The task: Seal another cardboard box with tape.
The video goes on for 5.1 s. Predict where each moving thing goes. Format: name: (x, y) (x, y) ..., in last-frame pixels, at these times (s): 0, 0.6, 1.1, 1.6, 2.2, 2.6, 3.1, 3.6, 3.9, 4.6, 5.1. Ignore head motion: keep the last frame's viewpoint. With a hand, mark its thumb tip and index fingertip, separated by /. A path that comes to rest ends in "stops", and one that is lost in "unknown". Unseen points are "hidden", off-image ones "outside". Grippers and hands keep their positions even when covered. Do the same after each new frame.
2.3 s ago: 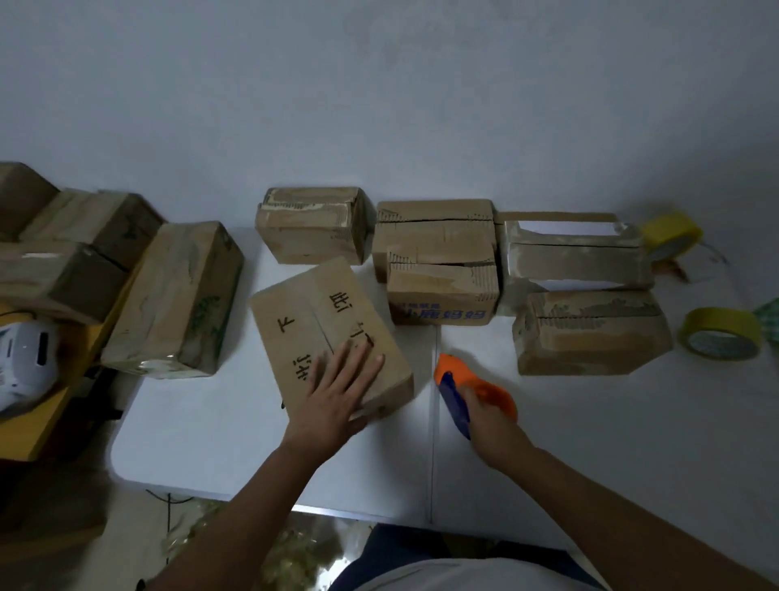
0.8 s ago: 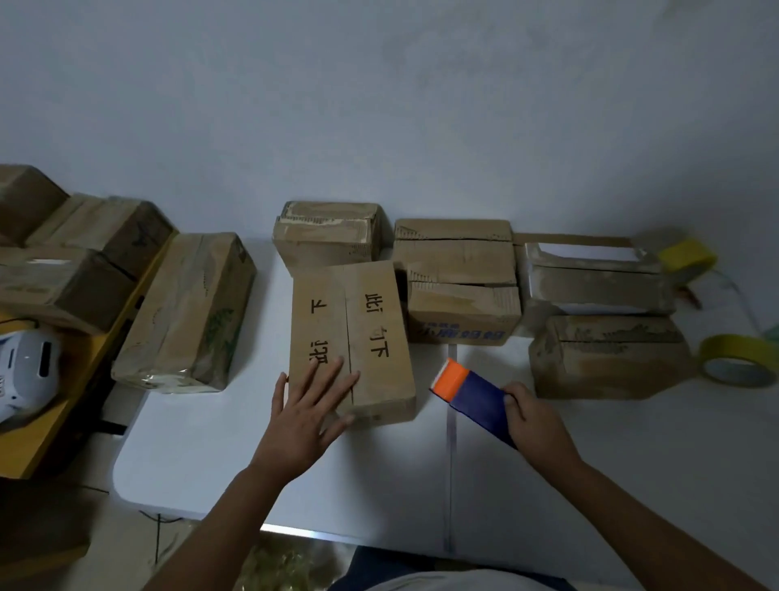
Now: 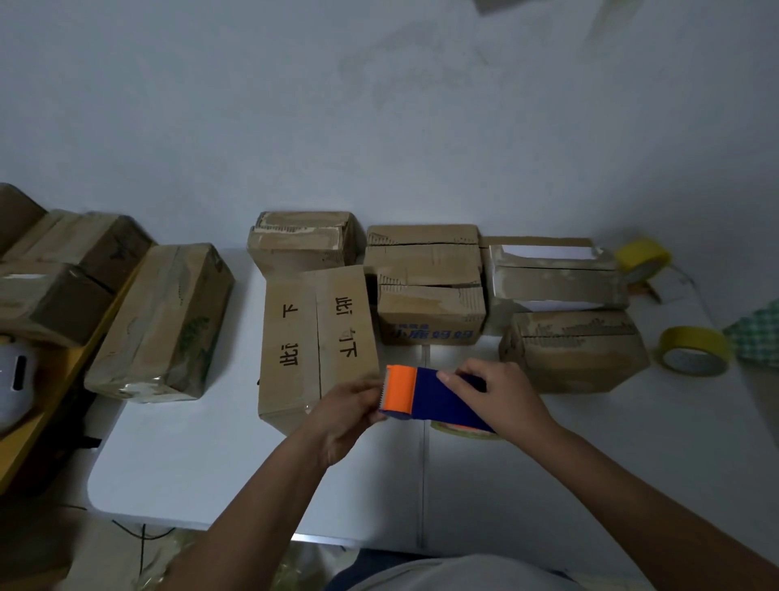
cardboard box with black Chinese characters: (319, 345) (319, 345) (319, 345) (319, 345) (319, 345) (319, 345) (314, 349) (311, 351) (308, 357) (303, 368) (303, 362)
orange and blue tape dispenser: (441, 397) (431, 399) (433, 379) (428, 382) (414, 408) (418, 410) (419, 408) (446, 411) (441, 406) (458, 400) (451, 392)
left hand: (387, 392)/(398, 387) (298, 394)/(306, 394) (250, 398)/(256, 405) (263, 394)/(262, 404) (252, 395)/(254, 404) (215, 403)/(226, 401) (338, 391)/(345, 354) (337, 395)/(339, 356) (369, 397)/(373, 379) (368, 400)/(371, 386) (358, 390)/(368, 365)
right hand: (444, 371)/(452, 379) (422, 378)/(448, 388) (419, 361)/(447, 364) (411, 365)/(439, 363) (402, 389)/(430, 399) (408, 389)/(434, 399) (412, 389)/(439, 397) (434, 391)/(465, 398) (435, 386)/(457, 384) (465, 398)/(475, 398) (389, 392)/(386, 401)

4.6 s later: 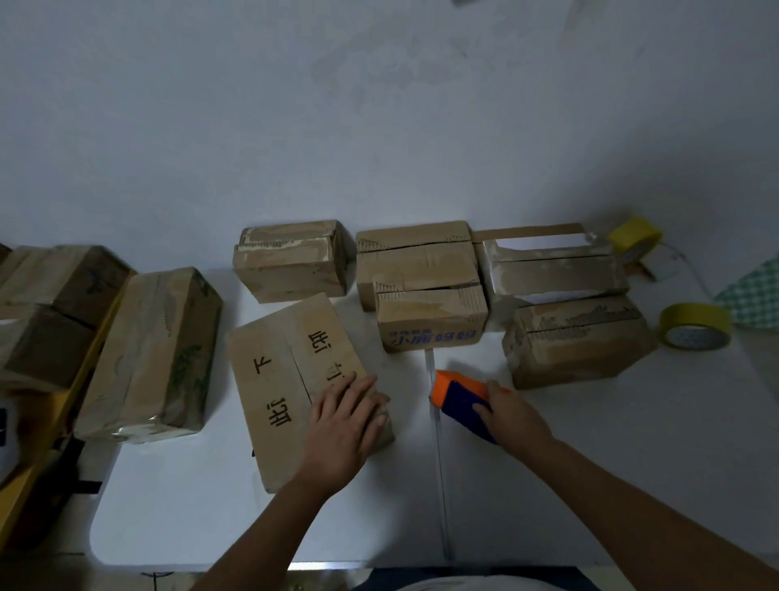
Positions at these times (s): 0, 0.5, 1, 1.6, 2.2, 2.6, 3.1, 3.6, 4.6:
left hand: (379, 418)/(380, 401) (368, 408)/(375, 380) (364, 437)/(353, 393) (380, 438)/(362, 394) (374, 442)/(360, 398) (375, 442)/(360, 397) (368, 456)/(364, 403) (244, 404)/(251, 393) (261, 482)/(264, 484)
right hand: (477, 401)/(487, 400) (400, 406)/(398, 415) (406, 413)/(403, 424) (409, 402)/(410, 421) (387, 402)/(391, 414) (427, 437)/(399, 429) (375, 446)/(388, 421) (360, 426)/(368, 378) (285, 480)/(275, 428)

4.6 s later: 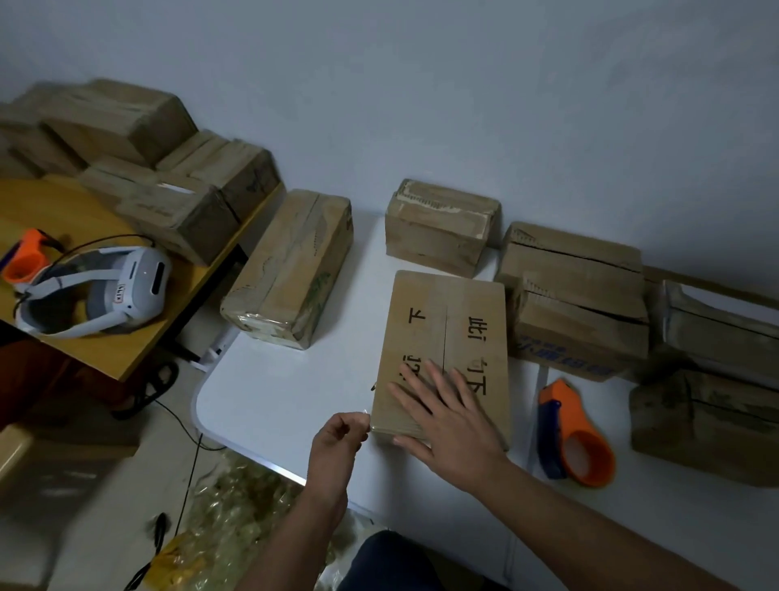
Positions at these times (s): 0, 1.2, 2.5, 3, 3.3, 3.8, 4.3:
cardboard box with black Chinese characters: (443, 359) (444, 361) (415, 379) (428, 376) (428, 367) (436, 337) (431, 332)
orange and blue tape dispenser: (573, 436) (573, 436) (573, 436) (573, 436) (575, 430) (547, 427) (567, 425)
left hand: (369, 423)/(371, 427) (374, 431)/(375, 399) (439, 457)/(455, 401) (431, 405)/(452, 375) (455, 465)/(463, 404) (441, 411)/(461, 363) (508, 374)/(514, 399)
right hand: (397, 434)/(398, 381) (397, 434)/(398, 379) (500, 366)/(511, 341) (527, 425)/(521, 414) (551, 433)/(558, 432) (581, 435)/(569, 429) (601, 400)/(595, 420)

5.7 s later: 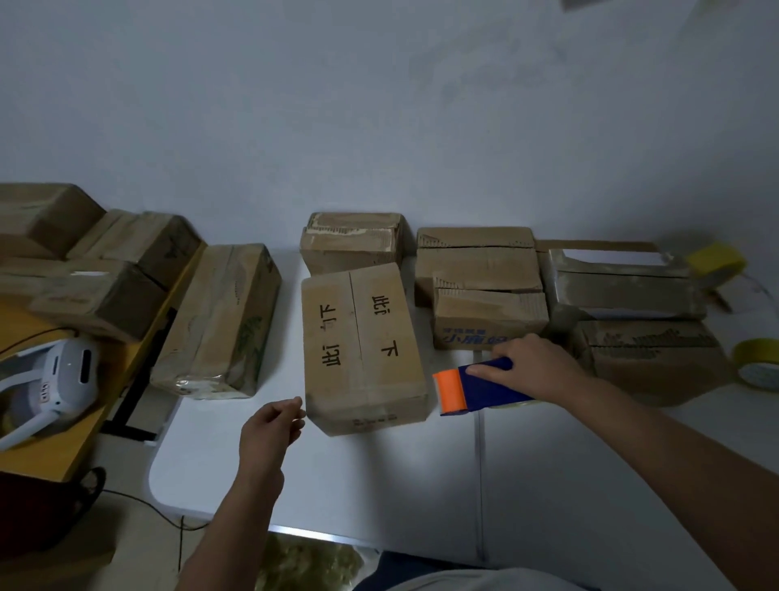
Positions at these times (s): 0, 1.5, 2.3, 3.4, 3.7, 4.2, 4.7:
cardboard box with black Chinese characters: (363, 349) (363, 349) (351, 348) (330, 365) stops
orange and blue tape dispenser: (483, 386) (453, 421) (489, 426) (505, 401) (488, 392) stops
left hand: (297, 399)/(301, 405) (245, 393)/(247, 406) (364, 395)/(376, 361) (404, 403)/(407, 388) (404, 403)/(407, 385) (382, 397)/(391, 370) (390, 410)/(388, 378)
right hand: (468, 368)/(488, 368) (442, 401)/(469, 409) (477, 405)/(509, 414) (479, 377)/(500, 378) (500, 396)/(503, 396) (429, 387)/(424, 399) (431, 382)/(430, 393)

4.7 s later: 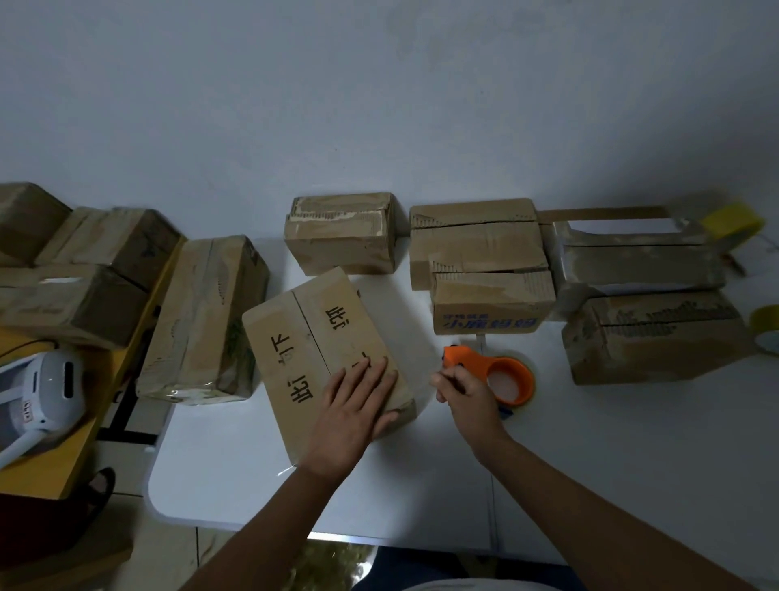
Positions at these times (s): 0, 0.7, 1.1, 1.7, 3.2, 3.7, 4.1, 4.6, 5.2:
cardboard box with black Chinese characters: (325, 363) (325, 361) (326, 356) (324, 361) (342, 367) (349, 372) stops
left hand: (392, 410)/(389, 374) (385, 427)/(386, 376) (382, 427)/(387, 377) (382, 428)/(386, 376) (262, 452)/(292, 453) (287, 460)/(294, 458) (292, 450)/(289, 446) (287, 472)/(292, 438) (301, 464)/(295, 411)
right hand: (434, 376)/(434, 387) (436, 372)/(433, 386) (408, 371)/(408, 383) (432, 416)/(405, 373) (319, 451)/(309, 396) (329, 458)/(318, 402) stops

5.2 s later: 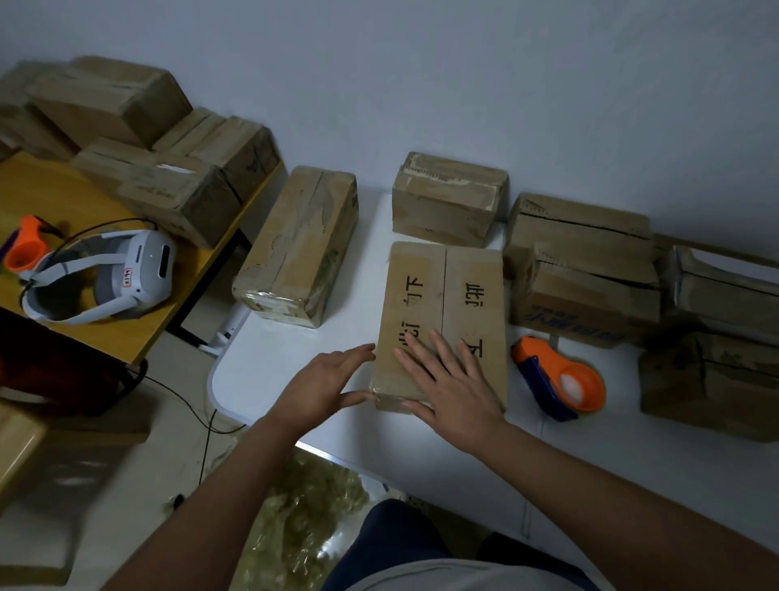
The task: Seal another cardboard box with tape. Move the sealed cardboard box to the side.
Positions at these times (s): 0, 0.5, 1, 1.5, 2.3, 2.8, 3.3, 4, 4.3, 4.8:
cardboard box with black Chinese characters: (441, 329) (438, 331) (393, 287) (390, 281) stops
orange and blue tape dispenser: (559, 379) (559, 379) (559, 379) (559, 379) (559, 379) (559, 379) (559, 379) (582, 388) (641, 351) (609, 405)
small cardboard box with torn white seam: (449, 199) (449, 199) (449, 199) (449, 199) (508, 125) (544, 329) (496, 420) (498, 426) (527, 421) (571, 429)
left hand: (375, 398)/(379, 349) (410, 339)/(404, 300) (426, 301)/(421, 259) (396, 173)/(386, 162) (453, 65)/(452, 51) (505, 252)/(501, 243) (462, 394)/(461, 367) (455, 409)/(457, 376) (488, 400)/(493, 366) (537, 392)/(550, 373)
right hand: (404, 399)/(404, 346) (492, 316)/(482, 314) (492, 279)/(492, 272) (490, 193)/(502, 195) (583, 118)/(599, 98) (668, 336)/(660, 333) (600, 444)/(583, 458) (600, 408)/(597, 397) (691, 385)/(669, 374) (652, 395)/(640, 405)

